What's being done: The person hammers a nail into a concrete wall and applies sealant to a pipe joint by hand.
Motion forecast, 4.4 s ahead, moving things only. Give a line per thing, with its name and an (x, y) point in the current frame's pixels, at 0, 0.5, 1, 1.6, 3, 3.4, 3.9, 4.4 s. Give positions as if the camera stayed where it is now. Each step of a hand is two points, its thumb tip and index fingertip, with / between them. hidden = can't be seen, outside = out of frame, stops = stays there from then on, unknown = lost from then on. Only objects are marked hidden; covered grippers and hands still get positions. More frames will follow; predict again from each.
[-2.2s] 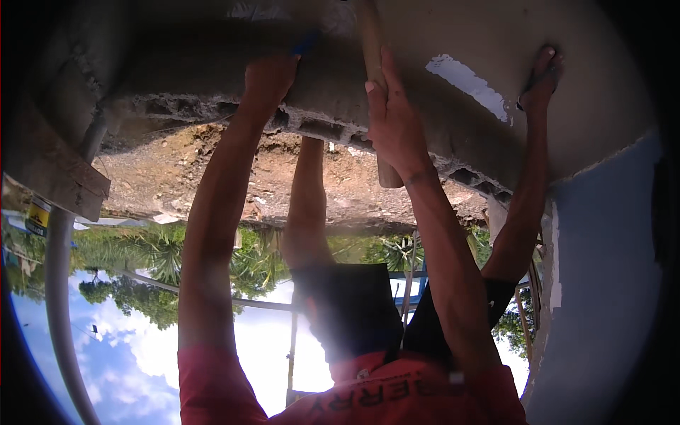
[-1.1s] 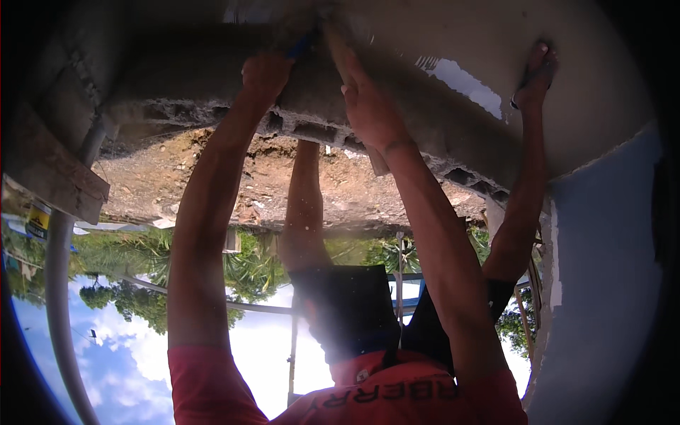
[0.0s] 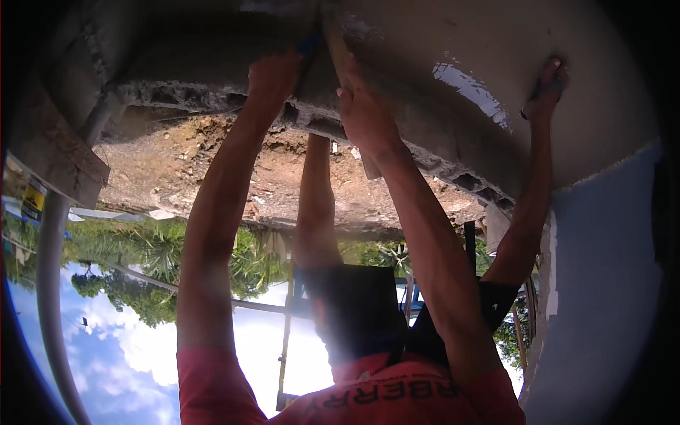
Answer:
claw hammer with wooden handle: (346, 72) (362, 70) (374, 75) (379, 87) (375, 51) (385, 42) (382, 66) (439, 116)
blue chisel: (306, 48) (311, 48) (292, 39) (306, 41) (302, 48) (305, 49) (302, 43) (410, 64)
left hand: (300, 61)/(290, 60) (303, 58)/(293, 55) (290, 36)/(280, 29) (305, 50)/(295, 42) (292, 66)/(291, 64) (297, 60)/(287, 59) (280, 54)/(276, 48) (397, 93)/(386, 86)
right hand: (344, 91)/(356, 62) (360, 85)/(372, 53) (371, 94)/(387, 64) (377, 105)/(391, 74) (365, 55)/(384, 17) (376, 45)/(394, 10) (383, 90)/(396, 55) (438, 144)/(451, 114)

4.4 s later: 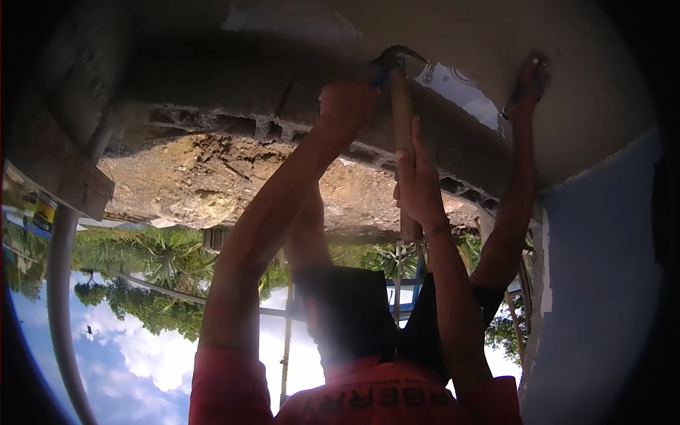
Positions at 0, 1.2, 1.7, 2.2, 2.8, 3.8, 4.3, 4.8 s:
claw hammer with wooden handle: (404, 127) (323, 92) (338, 91) (370, 99) (331, 81) (354, 102) (484, 149) (483, 140)
blue chisel: (378, 78) (287, 66) (292, 70) (272, 72) (283, 75) (287, 74) (385, 110) (433, 126)
left hand: (367, 107)/(358, 100) (284, 83)/(275, 82) (279, 87)/(277, 86) (268, 89)/(254, 93) (275, 88)/(271, 88) (298, 81)/(287, 76) (404, 127)/(400, 133) (444, 136)/(442, 145)
right hand: (402, 154)/(416, 124) (321, 99)/(333, 69) (339, 108)/(346, 76) (374, 127)/(386, 93) (325, 97)/(337, 66) (371, 128)/(380, 90) (480, 181)/(495, 152) (486, 172)/(496, 140)

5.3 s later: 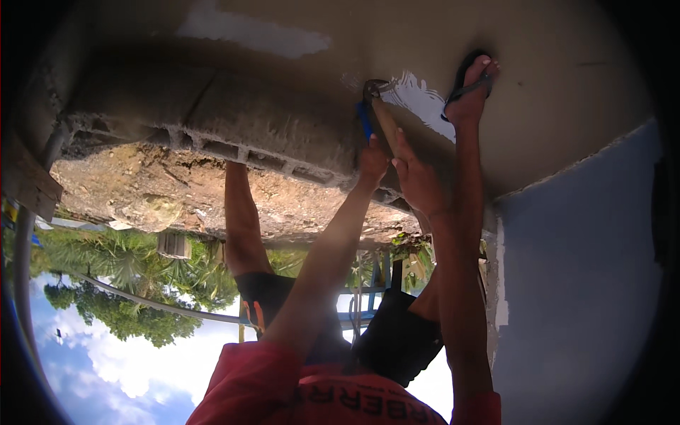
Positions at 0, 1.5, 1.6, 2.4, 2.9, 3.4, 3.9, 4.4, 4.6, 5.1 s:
claw hammer with wooden handle: (393, 138) (415, 158) (402, 160) (412, 158) (418, 158) (428, 156) (410, 164) (401, 165) (422, 157) (411, 151)
blue chisel: (367, 126) (386, 139) (382, 138) (374, 121) (368, 119) (366, 116) (376, 121) (368, 123) (366, 121) (347, 108)
left hand: (382, 139)/(385, 148) (388, 147)/(374, 151) (380, 149)/(369, 153) (369, 120)/(366, 106) (360, 122)/(350, 114) (359, 120)/(354, 106) (366, 130)/(361, 116) (359, 125)/(354, 112) (362, 121)/(357, 108) (335, 112)/(329, 108)
right hand: (399, 158)/(405, 127) (412, 174)/(429, 152) (397, 177)/(416, 158) (404, 174)/(419, 159) (410, 174)/(431, 156) (410, 175)/(435, 158) (408, 178)/(426, 159) (396, 180)/(408, 166) (413, 173)/(433, 159) (406, 169)/(425, 149)

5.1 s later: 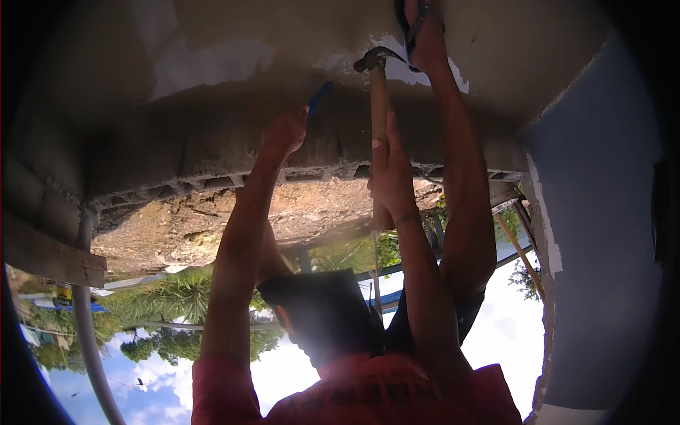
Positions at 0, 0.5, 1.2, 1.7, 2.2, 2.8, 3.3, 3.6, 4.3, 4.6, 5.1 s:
claw hammer with wooden handle: (379, 122) (367, 133) (382, 102) (369, 134) (391, 114) (381, 151) (401, 78) (387, 97) (376, 154) (373, 158) (338, 112)
blue chisel: (314, 102) (334, 110) (332, 110) (337, 110) (332, 114) (319, 110) (337, 116) (318, 114) stops
left hand: (303, 112)/(299, 110) (330, 122)/(322, 126) (330, 121)/(321, 131) (337, 123)/(326, 129) (333, 129)/(326, 135) (308, 109)/(296, 94) (348, 140)/(329, 128) (300, 131)/(301, 122) (302, 123)/(293, 113) (277, 111)/(267, 97) (316, 139)/(309, 134)
right hand: (380, 142)/(395, 114) (369, 152)/(377, 122) (379, 138)/(388, 106) (371, 149)/(382, 117) (387, 135)/(406, 99) (378, 161)/(392, 143) (412, 116)/(423, 71) (395, 127)/(407, 87) (379, 157)/(380, 145) (374, 161)/(379, 145) (350, 142)/(353, 104)

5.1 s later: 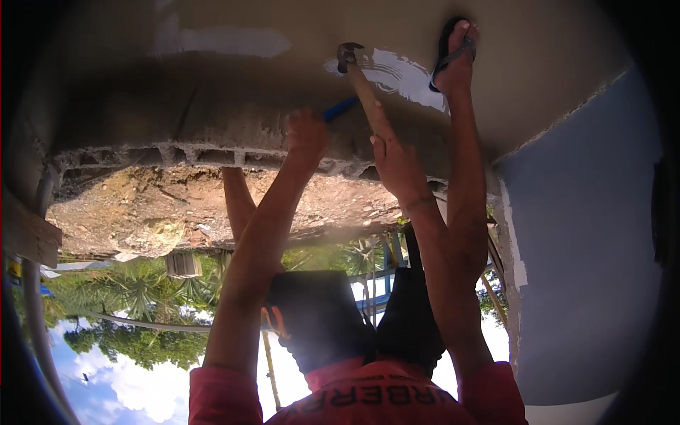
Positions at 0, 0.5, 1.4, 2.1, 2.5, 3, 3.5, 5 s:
claw hammer with wooden handle: (371, 108) (376, 116) (380, 121) (387, 150) (378, 146) (366, 147) (384, 158) (395, 131)
left hand: (323, 133)/(316, 127) (321, 124)/(310, 121) (318, 115)/(310, 113) (330, 125)/(318, 122) (307, 114)/(298, 116) (260, 102)/(253, 103) (297, 100)/(286, 101) (314, 123)/(316, 112)
right hand: (377, 139)/(386, 104) (381, 131)/(375, 103) (380, 135)/(375, 107) (392, 145)/(396, 135) (381, 143)/(387, 137) (380, 147)/(379, 139) (390, 157)/(385, 148) (389, 153)/(404, 130)

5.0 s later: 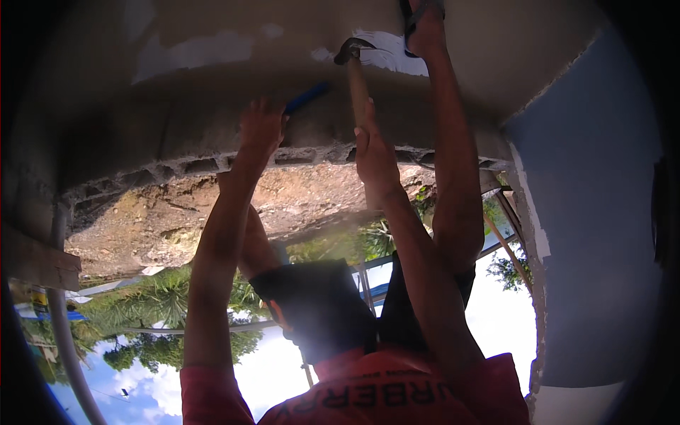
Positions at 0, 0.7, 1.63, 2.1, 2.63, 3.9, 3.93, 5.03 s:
claw hammer with wooden handle: (361, 106) (359, 100) (312, 201) (257, 416) (300, 424) hidden hidden (282, 212)
thin white cigarette: hidden hidden hidden hidden hidden (241, 388) (232, 386) (319, 207)
left hand: (282, 116)/(281, 105) (227, 128)/(216, 111) (172, 328)/(165, 305) outside outside (244, 393)/(246, 379) (237, 391)/(239, 377) (321, 212)/(323, 201)
right hand: (359, 131)/(372, 103) (359, 122)/(366, 96) (316, 219)/(325, 174) outside/(266, 416) (301, 416)/(306, 411) (286, 312)/(285, 313) (285, 311)/(284, 312) (278, 219)/(275, 210)

